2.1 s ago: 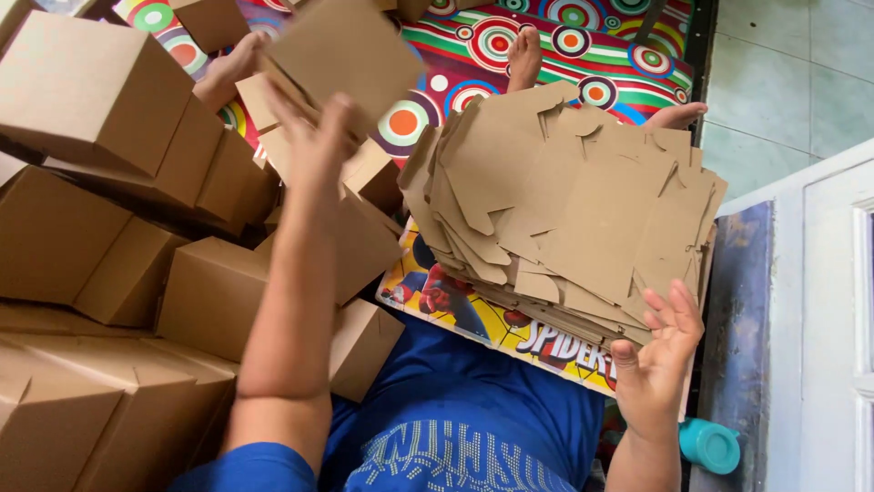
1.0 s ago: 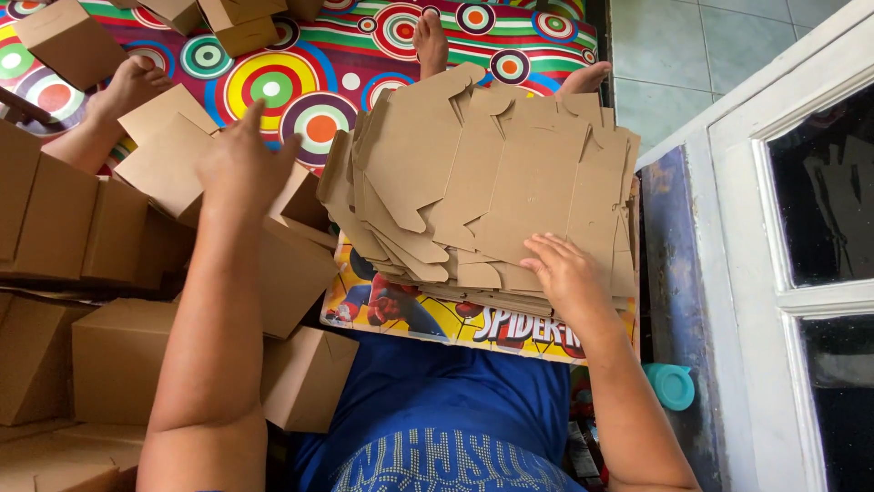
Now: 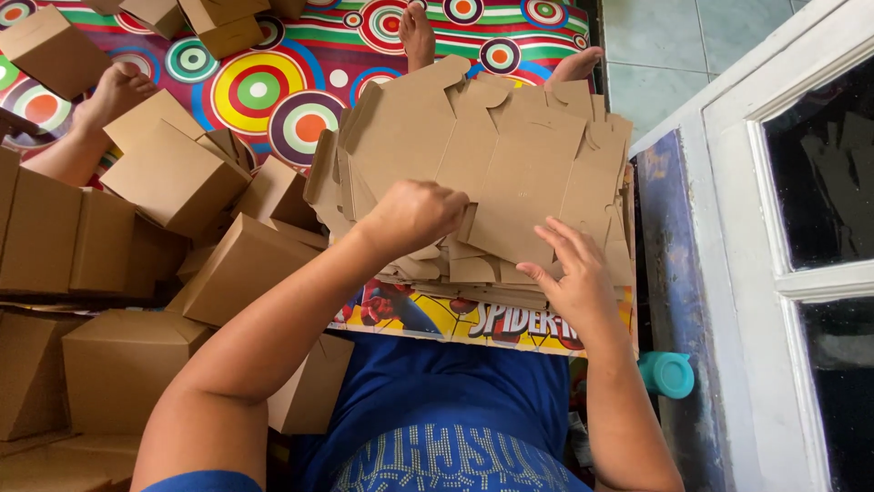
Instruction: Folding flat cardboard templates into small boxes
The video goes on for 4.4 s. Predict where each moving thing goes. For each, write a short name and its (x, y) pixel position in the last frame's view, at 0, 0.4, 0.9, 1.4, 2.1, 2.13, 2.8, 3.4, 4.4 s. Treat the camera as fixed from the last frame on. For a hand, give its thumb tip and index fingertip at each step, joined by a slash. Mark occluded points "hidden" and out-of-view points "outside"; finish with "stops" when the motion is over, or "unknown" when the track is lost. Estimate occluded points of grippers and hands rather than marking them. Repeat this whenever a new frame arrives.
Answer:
brown cardboard box template: (478, 161) (460, 193) (434, 235) (426, 236) (426, 234) (426, 234) (424, 236) (438, 207) (481, 188)
left hand: (456, 210)/(455, 209) (445, 194)/(443, 190) (479, 316)/(486, 282) (458, 255)/(457, 251) (463, 265)/(457, 256) (465, 266)/(458, 257) (481, 276)/(481, 268) (440, 353)/(455, 336) (473, 246)/(471, 232)
right hand: (517, 264)/(536, 227) (511, 314)/(535, 251) (516, 284)/(516, 281) (590, 308)/(582, 294) (555, 285)/(550, 283) (551, 282)/(547, 280) (520, 268)/(522, 270) (546, 254)/(541, 244) (532, 259)/(529, 252)

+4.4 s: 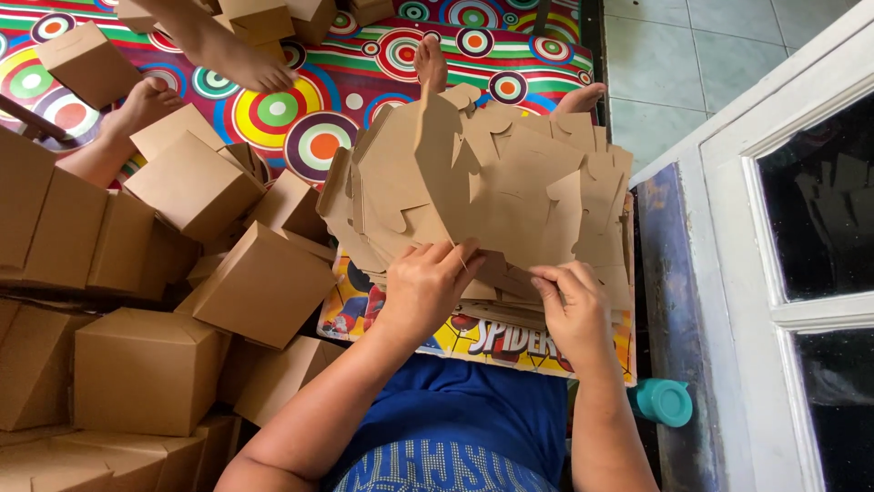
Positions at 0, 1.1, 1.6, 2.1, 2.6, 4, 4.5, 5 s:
brown cardboard box template: (489, 205) (505, 211) (497, 262) (477, 237) (477, 225) (493, 198) (498, 193) (520, 196)
left hand: (479, 261)/(478, 248) (497, 301)/(464, 277) (419, 273)/(420, 242) (422, 185)/(445, 174) (461, 218)/(467, 211) (431, 290)/(452, 268) (431, 288)/(440, 266) (438, 264)/(443, 255)
right hand: (534, 277)/(532, 270) (517, 289)/(513, 290) (575, 352)/(575, 340) (565, 343)/(546, 339) (543, 296)/(513, 286) (520, 254)/(513, 256) (548, 240)/(535, 242) (559, 251)/(554, 257)

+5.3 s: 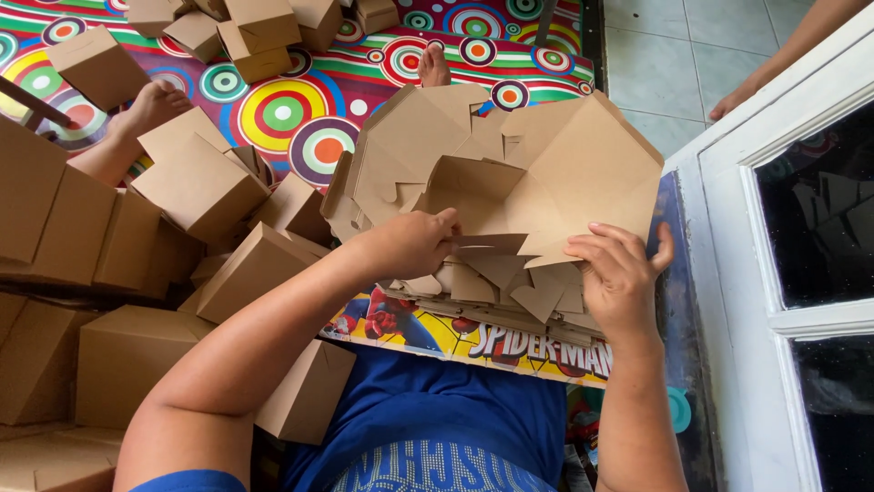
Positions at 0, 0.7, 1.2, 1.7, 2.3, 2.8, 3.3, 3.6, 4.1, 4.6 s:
brown cardboard box template: (533, 198) (534, 195) (534, 200) (536, 198) (527, 201) (526, 207) (513, 215) (512, 207) (506, 210) (524, 202)
left hand: (450, 246)/(450, 235) (498, 261)/(493, 251) (495, 269)/(493, 261) (506, 272)/(502, 270) (502, 267)/(492, 265) (508, 274)/(499, 270) (512, 273)/(505, 269) (508, 272)/(498, 270) (487, 285)/(488, 275) (481, 282)/(468, 267)
right hand: (567, 251)/(567, 254) (547, 242)/(560, 245) (543, 252)/(552, 255) (542, 253)/(550, 259) (543, 256)/(545, 264) (530, 266)/(529, 276) (529, 273)/(517, 282) (529, 268)/(520, 274) (518, 273)/(507, 265) (524, 251)/(521, 252)

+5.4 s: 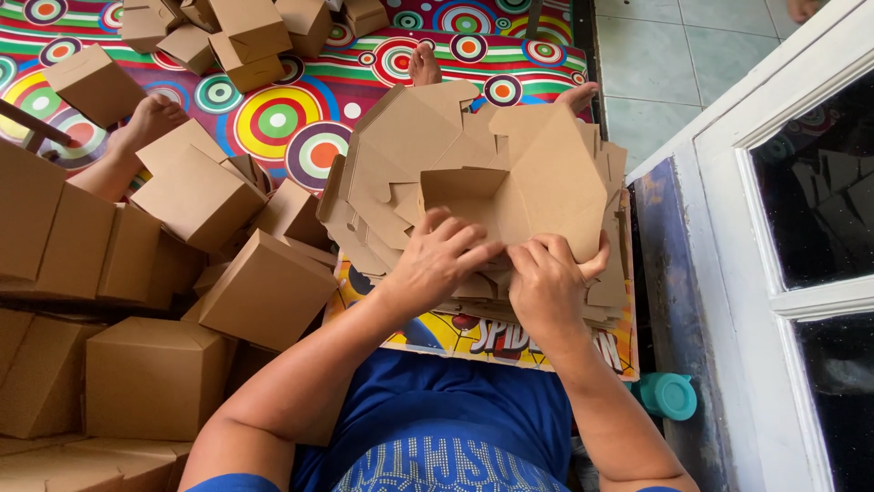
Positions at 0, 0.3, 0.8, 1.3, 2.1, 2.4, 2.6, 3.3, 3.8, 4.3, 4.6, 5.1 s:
brown cardboard box template: (516, 198) (530, 214) (509, 235) (475, 256) (444, 248) (439, 254) (434, 271) (460, 314) (471, 322) (477, 332) (481, 333) (484, 333)
left hand: (488, 262)/(495, 248) (454, 229)/(394, 180) (409, 236)/(454, 235) (382, 259)/(436, 253) (386, 256)/(434, 247) (391, 263)/(442, 251) (403, 280)/(431, 249) (459, 389)/(414, 299) (463, 398)/(427, 310) (464, 407)/(434, 325) (465, 408)/(437, 330) (468, 408)/(447, 336)
right hand: (518, 253)/(509, 254) (528, 251)/(526, 253) (611, 317)/(593, 314) (543, 316)/(537, 320) (470, 298)/(476, 283) (474, 309)/(523, 287) (474, 352)/(523, 295) (546, 280)/(499, 284) (517, 337)/(496, 305) (543, 313)/(511, 296) (529, 321)/(521, 268) (520, 318)/(517, 260)

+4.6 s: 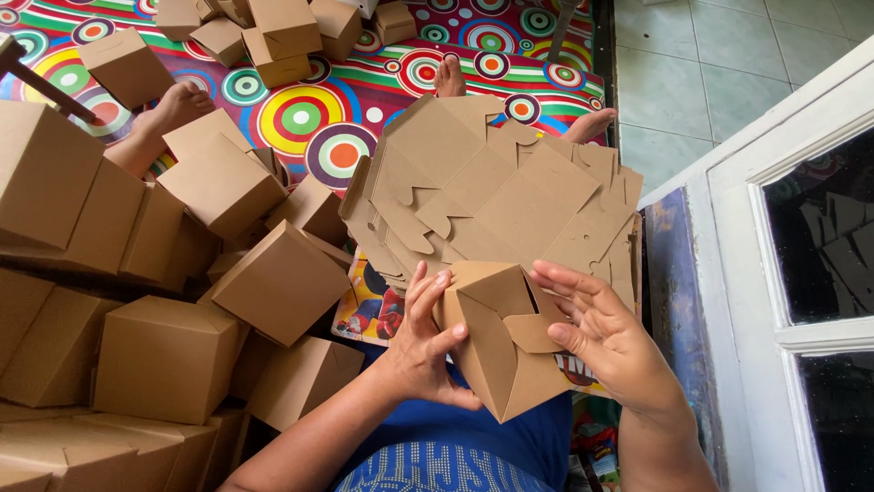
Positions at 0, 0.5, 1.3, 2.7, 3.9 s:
brown cardboard box template: (505, 336) (506, 337) (489, 311) (492, 301) (493, 295)
left hand: (482, 409)/(466, 329) (485, 410)/(474, 336) (485, 390)/(439, 267) (491, 363)/(437, 257) (494, 361)/(437, 257)
right hand: (553, 328)/(548, 276) (540, 325)/(540, 269) (564, 361)/(532, 280) (516, 330)/(532, 266) (504, 330)/(533, 266)

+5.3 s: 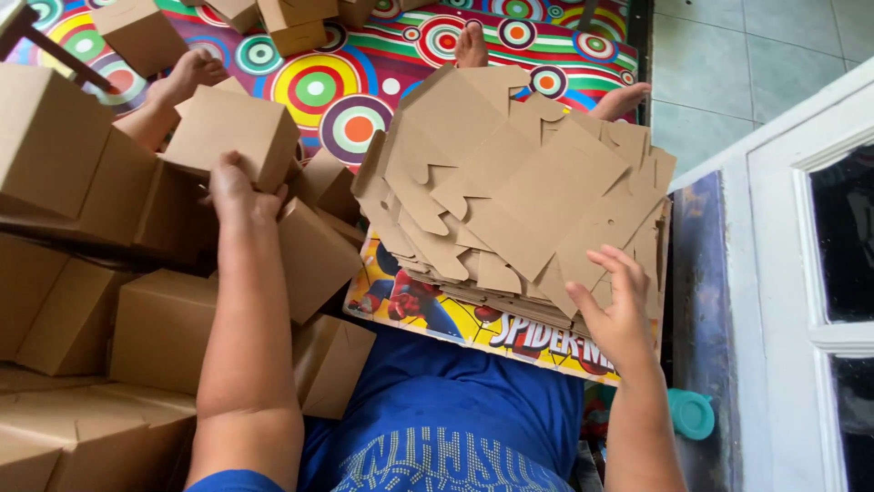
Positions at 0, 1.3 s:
brown cardboard box template: (232, 137) (303, 160)
left hand: (232, 140)/(237, 156) (279, 184)/(261, 180)
right hand: (569, 289)/(593, 256) outside/(635, 488)

